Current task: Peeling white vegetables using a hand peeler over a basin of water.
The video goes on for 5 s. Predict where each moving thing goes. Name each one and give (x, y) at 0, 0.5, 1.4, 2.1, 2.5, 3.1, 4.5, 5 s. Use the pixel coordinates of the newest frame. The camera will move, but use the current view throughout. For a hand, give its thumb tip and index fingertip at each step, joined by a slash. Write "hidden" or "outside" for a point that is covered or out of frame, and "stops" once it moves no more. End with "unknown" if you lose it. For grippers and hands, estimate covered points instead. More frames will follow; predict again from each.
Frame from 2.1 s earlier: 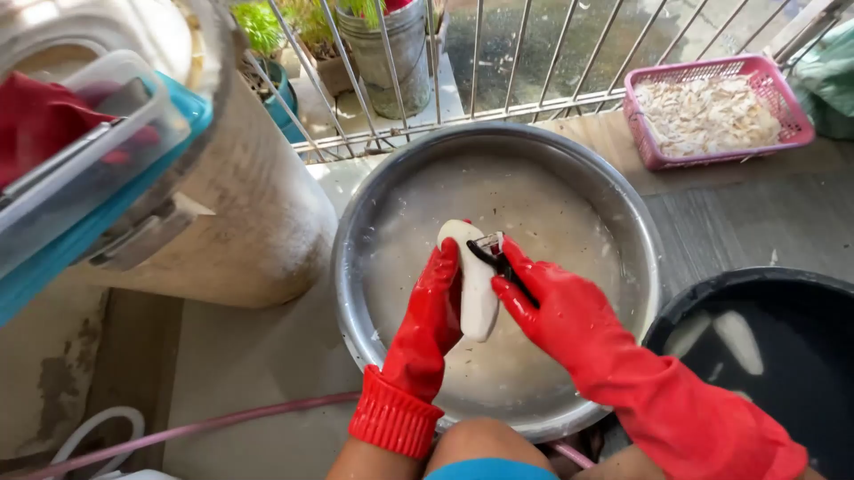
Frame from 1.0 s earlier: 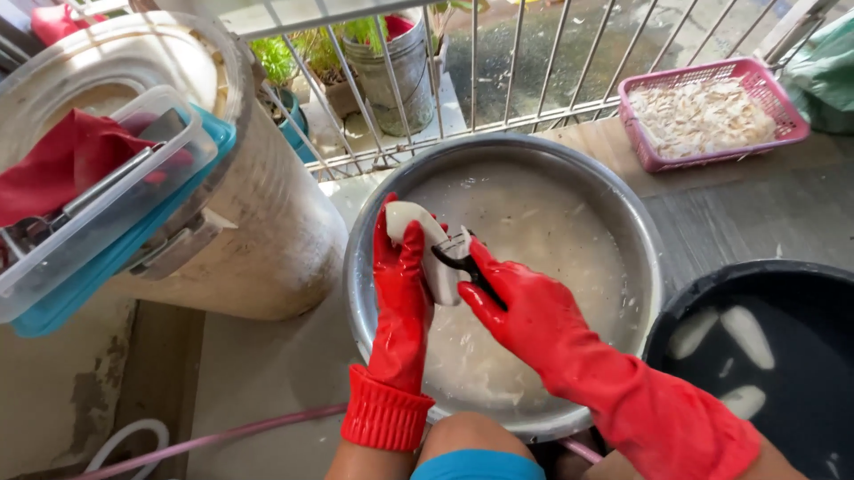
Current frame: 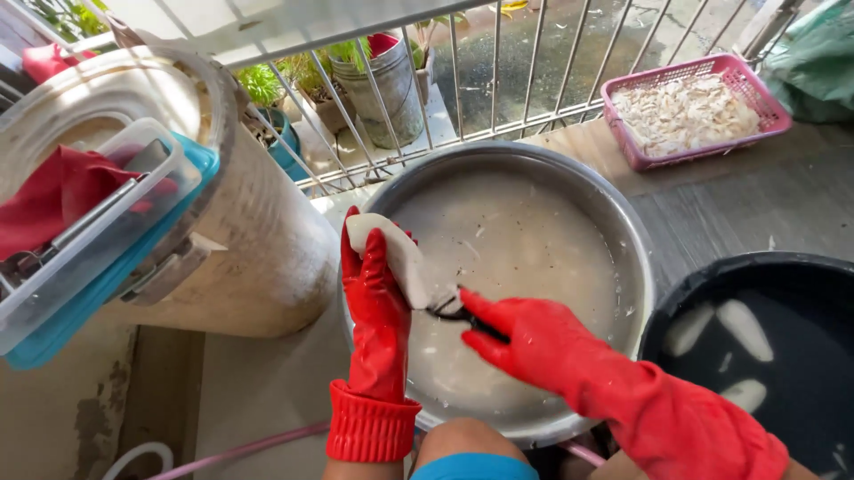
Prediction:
black hand peeler: (460, 313) (462, 309) (453, 276) (458, 325) (465, 312) (463, 278) (452, 289) (449, 287)
slender curved white vegetable: (399, 255) (407, 261) (434, 285) (405, 269) (411, 271) (447, 283) (433, 272) (438, 259)
left hand: (375, 229)/(351, 211) (373, 239)/(382, 221) (402, 248)/(418, 232) (385, 245)/(391, 224) (397, 240)/(385, 217) (423, 246)/(449, 238) (404, 261)/(435, 249) (419, 252)/(424, 231)
right hand: (472, 337)/(462, 295) (468, 335)/(460, 290) (459, 300)/(460, 265) (470, 351)/(459, 301) (471, 335)/(461, 287) (464, 303)/(461, 274) (454, 313)/(457, 273) (450, 313)/(451, 269)

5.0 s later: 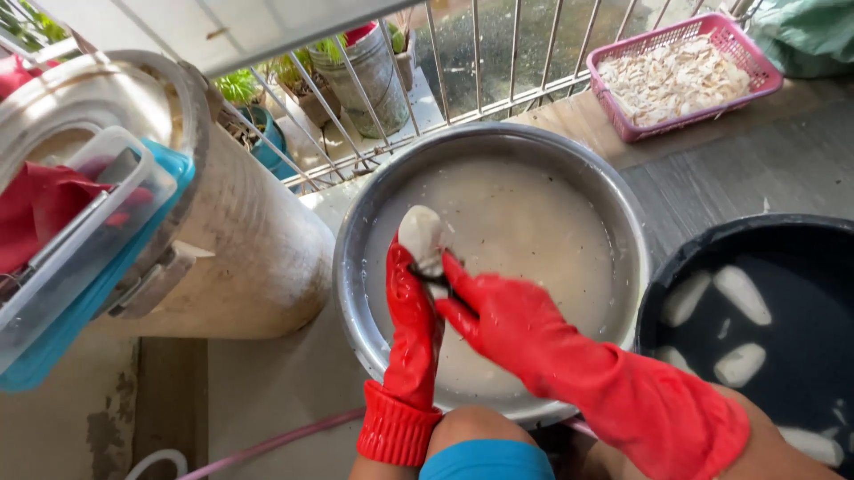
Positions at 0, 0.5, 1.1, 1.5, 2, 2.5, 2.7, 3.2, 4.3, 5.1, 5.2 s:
black hand peeler: (438, 277) (450, 286) (526, 278) (519, 262) (474, 289) (464, 272) (461, 311) (480, 239) (517, 255) (507, 243) (509, 240)
slender curved white vegetable: (424, 249) (426, 261) (426, 307) (448, 303) (433, 255) (435, 251) (416, 245) (447, 250) (434, 269) (466, 275) (460, 274)
left hand: (404, 244)/(410, 222) (399, 243)/(403, 224) (434, 316)/(413, 304) (465, 300)/(456, 296) (486, 288)/(445, 252) (492, 310)/(458, 248) (463, 295)/(433, 245) (481, 280)/(432, 244) (453, 293)/(428, 283) (462, 266)/(471, 259) (457, 262)/(467, 254)
right hand: (439, 304)/(439, 259) (459, 305)/(454, 270) (536, 296)/(528, 262) (522, 281)/(519, 246) (478, 313)/(474, 275) (470, 302)/(467, 256) (472, 340)/(456, 289) (482, 274)/(484, 226) (518, 276)/(524, 237) (510, 266)/(510, 236) (509, 263)/(511, 230)

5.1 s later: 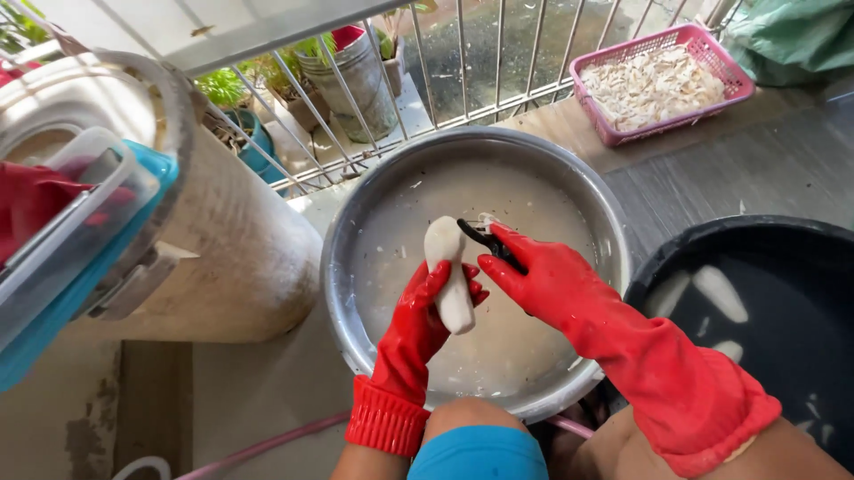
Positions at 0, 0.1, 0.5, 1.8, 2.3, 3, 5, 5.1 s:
black hand peeler: (488, 240) (490, 236) (453, 309) (437, 329) (449, 280) (478, 279) (509, 245) (510, 235)
slender curved white vegetable: (450, 272) (443, 269) (413, 248) (388, 245) (389, 258) (387, 253) (751, 388) (751, 388)
left hand: (445, 262)/(455, 256) (440, 258)/(450, 252) (394, 238)/(408, 230) (360, 235)/(395, 227) (382, 242)/(385, 243) (396, 238)/(392, 237) (401, 288)/(388, 281) (393, 289)/(374, 280)
right hand: (491, 262)/(492, 233) (490, 258)/(492, 227) (465, 331)/(456, 293) (441, 353)/(435, 309) (451, 309)/(446, 263) (486, 299)/(484, 266) (519, 273)/(515, 218) (518, 267)/(516, 211)

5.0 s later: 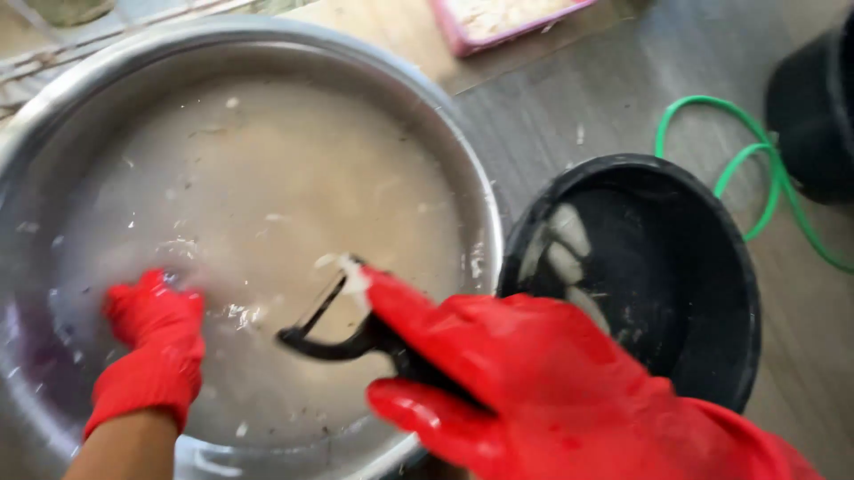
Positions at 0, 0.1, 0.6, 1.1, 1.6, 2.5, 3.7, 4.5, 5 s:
black hand peeler: (360, 336) (359, 331) (357, 318) (322, 309) (257, 348) (200, 460) outside (175, 443) (226, 392)
thick white vegetable: hidden hidden (273, 323) (244, 336) (142, 446) (79, 345) (59, 366) (7, 335) (54, 376)
left hand: (193, 297)/(167, 288) (181, 296)/(140, 290) (281, 366)/(272, 341) (283, 424)/(272, 272) outside/(173, 317) (88, 388)/(97, 303) outside/(103, 312) outside/(44, 275) outside/(95, 309)
right hand: (390, 399)/(361, 267) (388, 404)/(363, 269) (388, 386)/(350, 267) (339, 374)/(324, 279) (269, 479)/(271, 298) outside/(197, 386) outside/(181, 388) outside/(172, 379) (216, 476)/(237, 322)

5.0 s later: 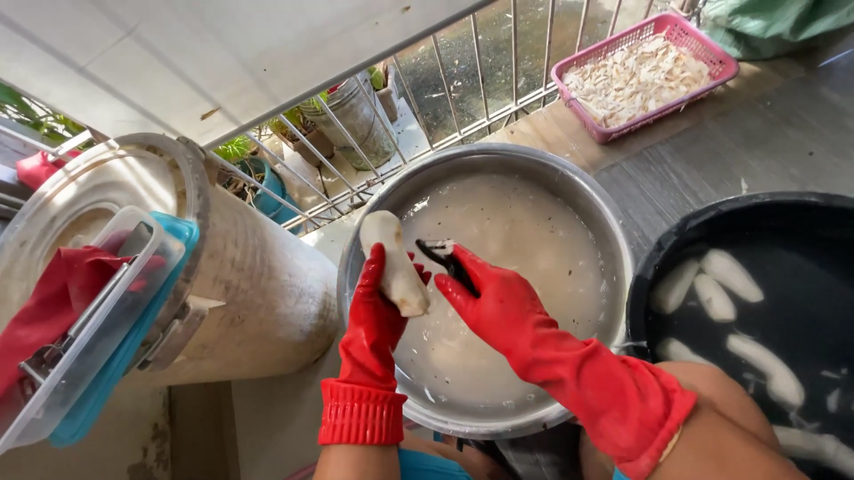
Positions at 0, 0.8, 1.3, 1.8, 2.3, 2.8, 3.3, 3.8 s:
black hand peeler: (446, 261) (430, 281) (449, 239) (452, 237) (443, 249) (422, 306) (440, 288) (434, 273)
thick white vegetable: (395, 263) (407, 257) (423, 264) (426, 259) (410, 268) (389, 257) (370, 253) (405, 261)
left hand: (370, 244)/(403, 251) (381, 227)/(389, 229) (459, 265)/(408, 220) (474, 287)/(414, 222) (417, 270)/(399, 236) (359, 233)/(395, 242) (354, 235)/(356, 239) (388, 234)/(401, 232)
right hand: (441, 281)/(451, 244) (424, 297)/(433, 266) (441, 259)/(452, 230) (451, 261)/(461, 229) (434, 276)/(443, 239) (423, 325)/(423, 285) (443, 317)/(442, 277) (426, 283)/(433, 257)

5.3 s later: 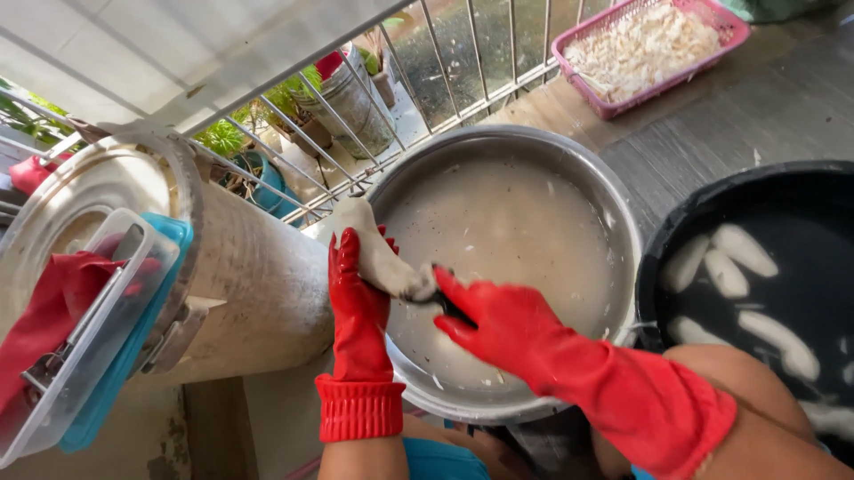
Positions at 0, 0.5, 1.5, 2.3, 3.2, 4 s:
black hand peeler: (438, 297) (417, 273) (448, 249) (455, 283) (449, 262) (453, 234)
thick white vegetable: (375, 251) (380, 236) (409, 233) (408, 244) (403, 254) (423, 259)
left hand: (350, 227)/(342, 226) (378, 224)/(352, 219) (379, 211)/(389, 200) (384, 222)/(378, 203) (373, 220)/(389, 209) (410, 234)/(399, 203)
right hand: (440, 317)/(432, 271) (426, 297)/(420, 252) (455, 267)/(455, 230) (458, 295)/(458, 253) (450, 279)/(452, 239) (450, 270)/(461, 229)

